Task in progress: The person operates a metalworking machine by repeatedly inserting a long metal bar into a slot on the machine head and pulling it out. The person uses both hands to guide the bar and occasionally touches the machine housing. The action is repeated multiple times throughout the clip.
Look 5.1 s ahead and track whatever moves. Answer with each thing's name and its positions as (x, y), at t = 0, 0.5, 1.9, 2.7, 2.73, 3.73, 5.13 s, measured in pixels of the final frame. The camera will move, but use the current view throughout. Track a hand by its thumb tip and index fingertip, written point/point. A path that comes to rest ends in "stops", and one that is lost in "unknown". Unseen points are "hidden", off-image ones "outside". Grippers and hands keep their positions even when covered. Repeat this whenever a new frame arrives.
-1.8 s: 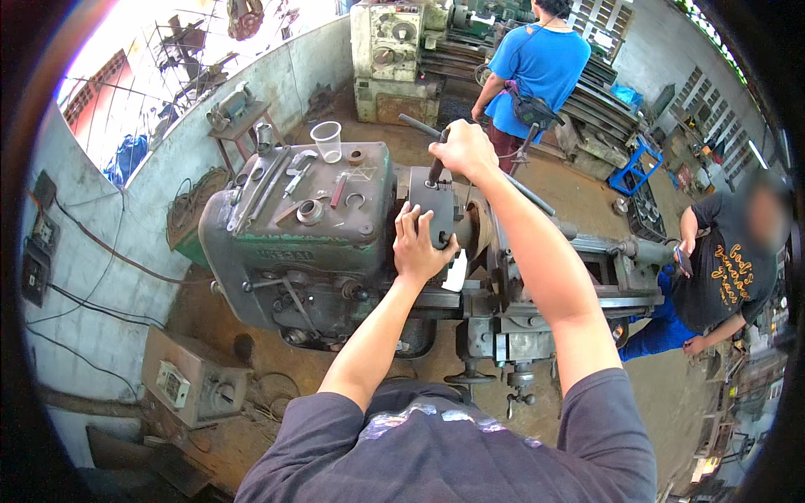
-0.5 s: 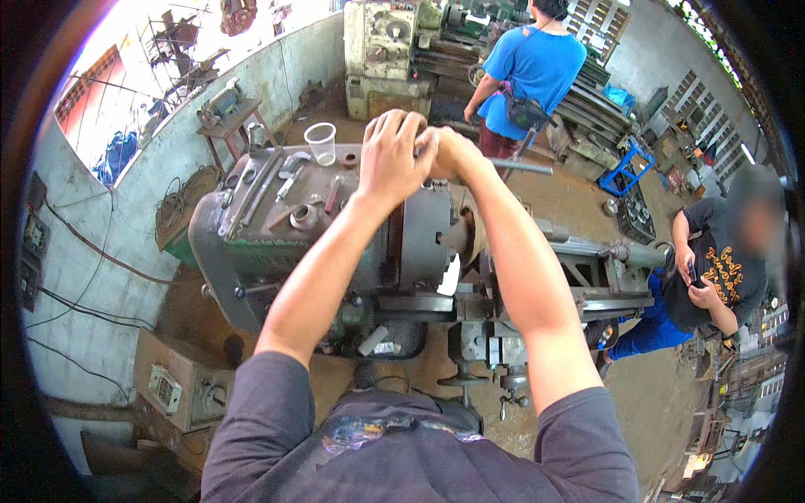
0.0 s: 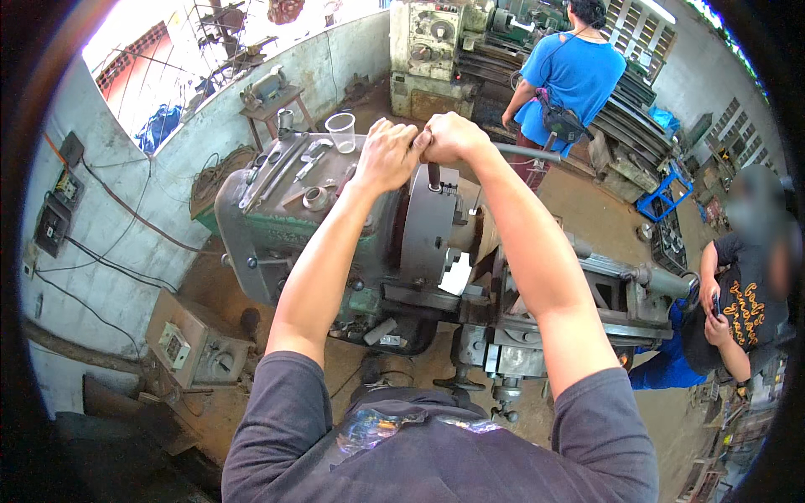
T-handle metal chuck key: (430, 141) (442, 175) (427, 180) (434, 167) (436, 166) (436, 170) (454, 155)
left hand: (425, 136)/(411, 142) (445, 185)/(410, 177) (443, 184)/(404, 198) (446, 170)/(408, 191) (445, 169)/(407, 191) (457, 184)/(445, 192) (453, 142)/(446, 165)
right hand: (422, 154)/(433, 146) (455, 192)/(453, 158) (503, 133)/(513, 130) (502, 125)/(507, 119) (496, 119)/(502, 112) (452, 120)/(465, 118) (501, 219)/(507, 201)

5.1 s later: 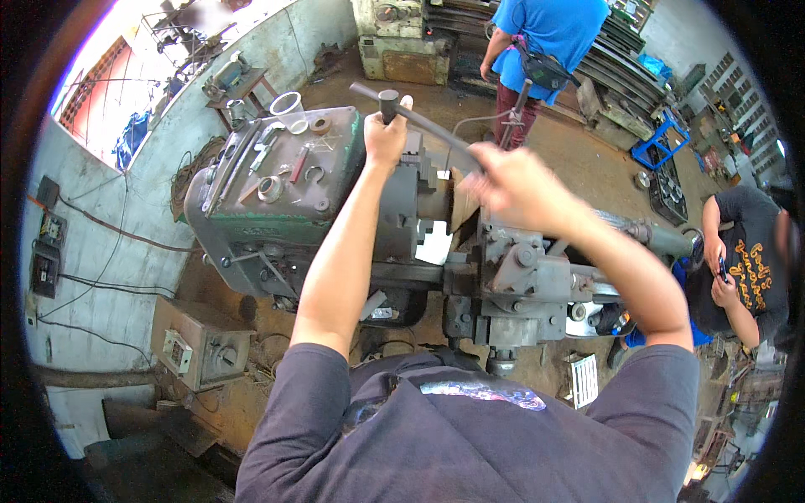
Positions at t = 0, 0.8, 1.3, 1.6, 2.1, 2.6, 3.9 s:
T-handle metal chuck key: (409, 118) (345, 129) (310, 239) (303, 244) (295, 209) (337, 112) (359, 132)
left hand: (410, 103)/(406, 129) (331, 106)/(345, 119) (325, 255)/(332, 270) (337, 249)/(340, 265) (330, 184)/(329, 206) (372, 77)/(380, 87) (383, 95)/(397, 111)
right hand: (466, 188)/(473, 164) (452, 375)/(454, 362) (444, 375)/(447, 359) (424, 272)/(432, 256) (380, 225)/(425, 187) (383, 235)/(428, 204) (396, 254)/(414, 225)

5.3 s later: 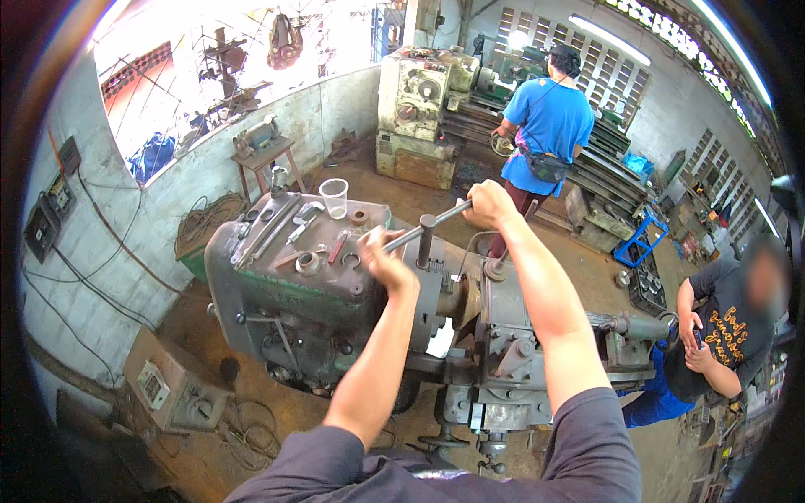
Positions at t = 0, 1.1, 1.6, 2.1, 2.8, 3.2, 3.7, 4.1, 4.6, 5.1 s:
T-handle metal chuck key: (428, 225) (420, 215) (423, 222) (428, 244) (371, 188) (330, 245) (315, 247) (256, 234) (264, 217) (275, 231)
round steel lathe chuck: (430, 289) (430, 289) (430, 289) (430, 289) (430, 289) (419, 282) (419, 286) (423, 299) (411, 295) (410, 293)
left hand: (376, 223)/(383, 228) (367, 170)/(355, 176) (396, 172)/(383, 176) (434, 266)/(428, 240) (379, 199)/(369, 195) (337, 250)/(328, 251) (321, 256)/(316, 259) (267, 232)/(261, 239) (266, 221)/(258, 228) (339, 245)/(335, 240)
right hand: (462, 208)/(476, 208) (479, 281)/(492, 271) (474, 304)/(479, 286) (484, 277)/(496, 266) (445, 323)/(488, 304) (401, 282)/(452, 262) (387, 325)/(441, 307) (387, 351)/(438, 335) (384, 353)/(430, 337) (382, 353)/(430, 336)

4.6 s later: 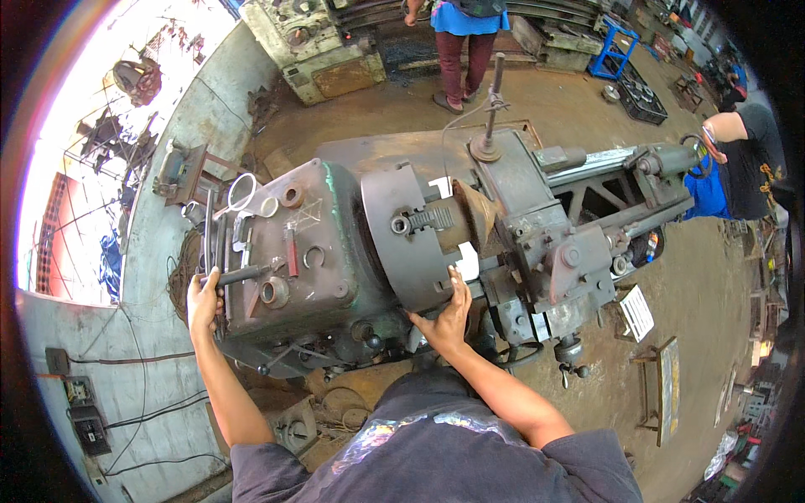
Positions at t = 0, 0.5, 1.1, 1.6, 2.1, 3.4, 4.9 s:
T-handle metal chuck key: (211, 262) (225, 278) stops
left hand: (214, 266)/(214, 277) (287, 260)/(279, 255) (404, 152)/(395, 159) (404, 157)/(409, 159) (395, 159)/(405, 156) (426, 297)/(395, 281) (428, 308)/(415, 292)
right hand: (413, 312)/(453, 277) (412, 312)/(452, 277) (495, 376)/(500, 372) (508, 380)/(519, 377) (511, 379)/(517, 380) (531, 367)/(531, 370) (560, 369)/(566, 363)

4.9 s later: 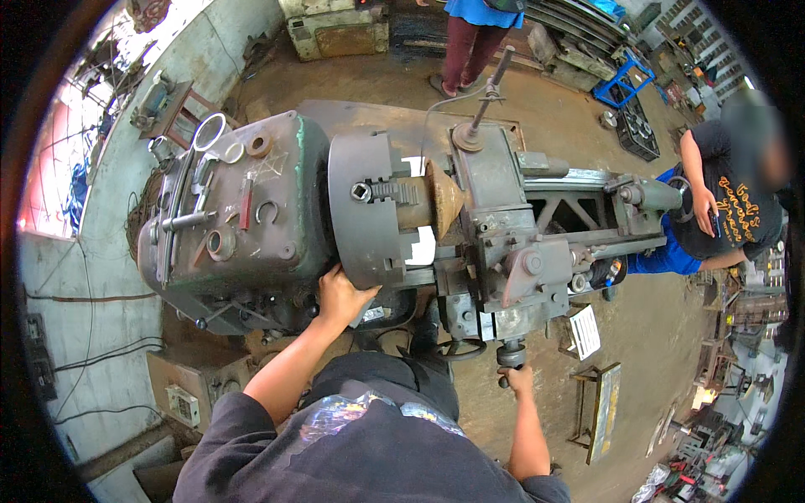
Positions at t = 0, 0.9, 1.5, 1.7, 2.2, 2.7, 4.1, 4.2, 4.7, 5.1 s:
left hand: (376, 286)/(365, 267) (376, 285)/(366, 272) (376, 290)/(365, 273) (356, 299)/(345, 274) (397, 132)/(373, 136) (399, 192)/(377, 153) (377, 285)/(366, 273) stops

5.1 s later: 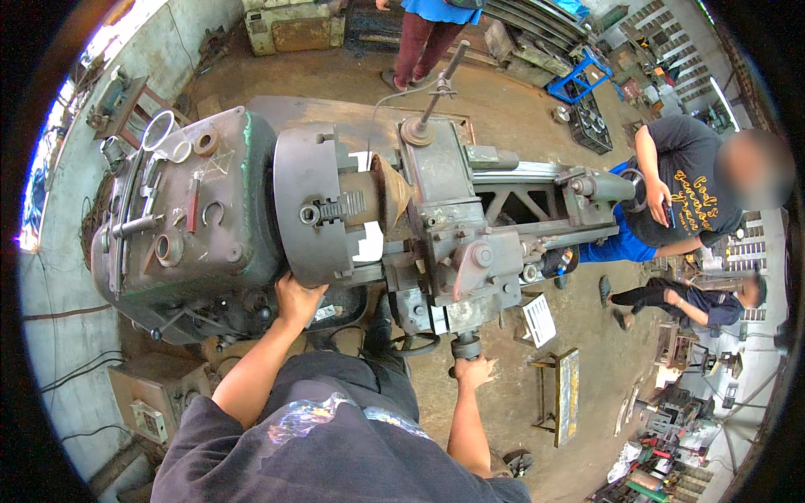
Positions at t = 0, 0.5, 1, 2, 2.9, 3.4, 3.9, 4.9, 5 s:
round steel lathe chuck: (314, 206) (315, 204) (313, 204) (316, 204) (315, 208) (315, 213) (317, 200) (337, 205) (343, 203)
left hand: (325, 285)/(313, 268) (326, 283)/(313, 267) (324, 282)/(311, 267) (327, 281)/(314, 267) (311, 242)/(273, 177) (347, 177)/(327, 134) (342, 123)/(331, 128) (352, 130)/(328, 126) (354, 133)/(333, 126)

